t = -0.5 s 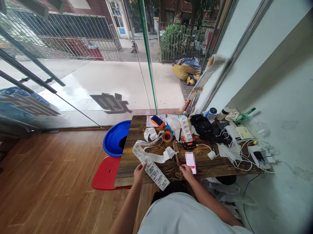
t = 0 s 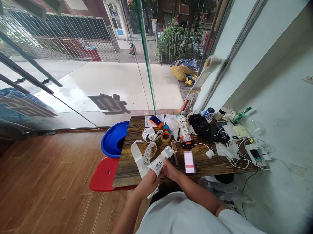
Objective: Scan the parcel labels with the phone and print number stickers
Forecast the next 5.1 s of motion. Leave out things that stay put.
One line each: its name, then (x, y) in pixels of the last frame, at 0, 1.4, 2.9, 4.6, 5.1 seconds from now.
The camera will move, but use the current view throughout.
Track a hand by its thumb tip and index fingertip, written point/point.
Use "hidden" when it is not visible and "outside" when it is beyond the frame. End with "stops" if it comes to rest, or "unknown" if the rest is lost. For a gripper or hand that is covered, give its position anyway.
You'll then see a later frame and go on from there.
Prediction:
long white strip of number stickers: (149, 166) (150, 150) (155, 156) (173, 134) (170, 144)
short white strip of number stickers: (184, 128) (191, 127) (189, 121) stops
left hand: (161, 177)/(164, 166) (165, 162)/(162, 164) (176, 170)/(173, 166) (145, 141)/(150, 138) (179, 139)/(178, 138)
right hand: (165, 157)/(156, 168) (192, 134)/(188, 128) (162, 142)/(159, 143) (193, 106)/(193, 110) (173, 138)/(172, 136)

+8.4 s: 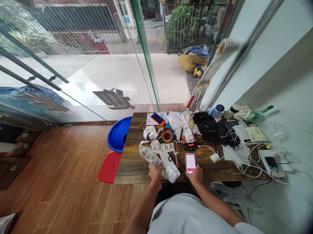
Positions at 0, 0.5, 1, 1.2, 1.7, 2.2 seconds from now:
long white strip of number stickers: (156, 159) (157, 153) (158, 146) (158, 146) (158, 146) hidden
smartphone with lit screen: (191, 162) (194, 164) (156, 165) (115, 193) outside outside
right hand: (187, 171)/(197, 164) (192, 173)/(199, 164) (146, 189)/(142, 165) (101, 230)/(101, 196) outside unknown

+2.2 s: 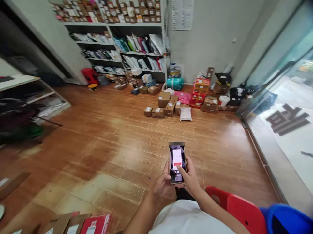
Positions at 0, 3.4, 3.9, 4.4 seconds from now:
smartphone with lit screen: (177, 163) outside outside outside
right hand: (178, 165)/(181, 156) outside outside outside

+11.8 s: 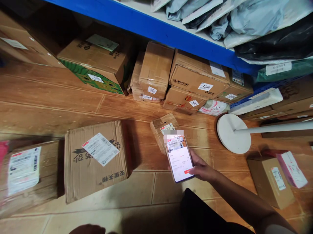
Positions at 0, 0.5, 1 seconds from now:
smartphone with lit screen: (179, 158) (178, 161) (166, 184)
right hand: (188, 174)/(179, 148) (185, 180)/(178, 150) (177, 207)/(166, 165)

